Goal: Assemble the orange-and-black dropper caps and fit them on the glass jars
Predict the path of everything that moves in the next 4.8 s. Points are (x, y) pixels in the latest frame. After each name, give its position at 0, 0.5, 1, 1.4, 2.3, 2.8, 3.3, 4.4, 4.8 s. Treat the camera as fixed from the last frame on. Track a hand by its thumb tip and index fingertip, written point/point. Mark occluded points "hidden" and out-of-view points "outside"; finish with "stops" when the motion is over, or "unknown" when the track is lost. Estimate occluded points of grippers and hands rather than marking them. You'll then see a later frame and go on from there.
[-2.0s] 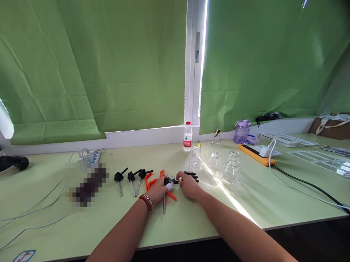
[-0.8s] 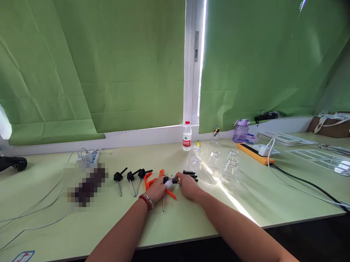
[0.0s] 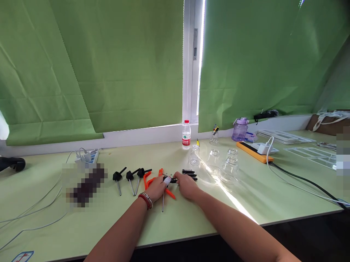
right hand: (180, 183)/(175, 179) (180, 183)/(175, 179) (179, 183)/(175, 180) (180, 184)/(175, 179) (181, 185)/(175, 179) (182, 185)/(176, 179) (188, 180)/(186, 180) (197, 172)/(199, 177) (194, 185)/(194, 184)

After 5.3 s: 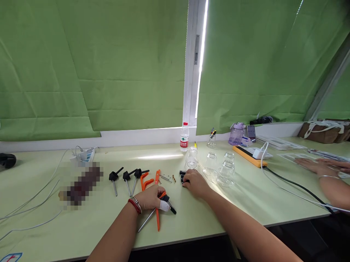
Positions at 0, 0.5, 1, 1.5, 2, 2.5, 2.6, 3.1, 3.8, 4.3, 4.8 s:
black dropper cap with metal tube: (165, 202) (163, 207) (163, 207) (164, 206) (163, 206) (163, 205) (164, 205) (163, 205) (162, 185) (166, 193) (162, 192)
orange plastic lever: (158, 216) (154, 224) (155, 224) (155, 224) (155, 224) (155, 224) (155, 223) (155, 224) (160, 201) (159, 208) (155, 208)
left hand: (169, 209)/(161, 202) (165, 220)/(160, 207) (165, 220)/(159, 207) (166, 219)/(159, 207) (165, 219)/(160, 207) (166, 218)/(159, 207) (167, 218)/(159, 207) (166, 217)/(159, 207) (169, 189)/(167, 187) (169, 205)/(168, 198) (165, 205)/(164, 198)
right hand: (184, 184)/(183, 183) (162, 179)/(161, 178) (159, 175)/(158, 176) (164, 174)/(163, 174) (170, 175)/(168, 175) (161, 179)/(164, 176) (158, 177)/(162, 175) (159, 178)/(162, 176) (166, 184)/(168, 189) (161, 181)/(166, 183) (165, 177)/(162, 180)

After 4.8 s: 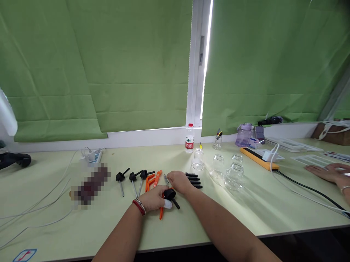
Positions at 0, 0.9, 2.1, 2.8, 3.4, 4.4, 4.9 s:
black dropper cap with metal tube: (169, 194) (175, 167) (128, 177) (126, 179) (126, 179) (128, 179) (167, 207)
orange plastic lever: (162, 210) (155, 178) (158, 191) stops
left hand: (172, 207)/(171, 200) (158, 179)/(154, 174) (130, 174)/(127, 176) (142, 216)/(134, 199) (142, 216)/(135, 199) (129, 185)/(136, 187) (163, 207)/(169, 212)
right hand: (170, 179)/(168, 181) (181, 167)/(180, 169) (199, 180)/(197, 181) (204, 202)/(209, 187) (203, 202)/(208, 187) (208, 196)/(208, 190) (187, 206)/(183, 207)

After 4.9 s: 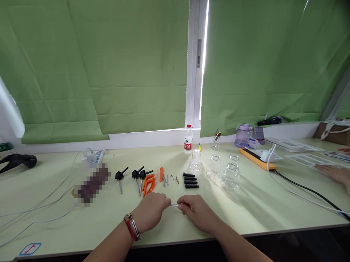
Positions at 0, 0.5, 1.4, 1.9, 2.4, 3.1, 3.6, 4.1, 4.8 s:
black dropper cap with metal tube: (163, 205) (159, 203) (158, 183) (159, 189) stops
left hand: (159, 205)/(165, 210) (161, 211)/(164, 203) (165, 189)/(164, 186) (165, 194)/(166, 188) stops
right hand: (181, 204)/(178, 205) (181, 192)/(180, 196) (183, 177)/(184, 179) (182, 185)/(184, 185) (182, 186)/(184, 186) (183, 188)/(183, 186) (184, 187)/(184, 188) (184, 186)/(185, 190) (183, 184)/(185, 192)

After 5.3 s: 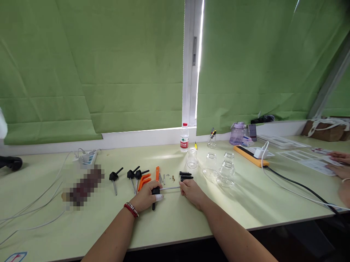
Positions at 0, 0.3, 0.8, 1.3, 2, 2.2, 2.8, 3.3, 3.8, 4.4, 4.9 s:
right hand: (180, 182)/(182, 192) (180, 182)/(182, 191) (180, 180)/(182, 192) (180, 186)/(181, 187) (180, 184)/(182, 187) (179, 187)/(181, 186) (180, 183)/(182, 189) (180, 183)/(182, 189) (179, 187)/(181, 188) (179, 184)/(182, 190) (179, 186)/(180, 185)

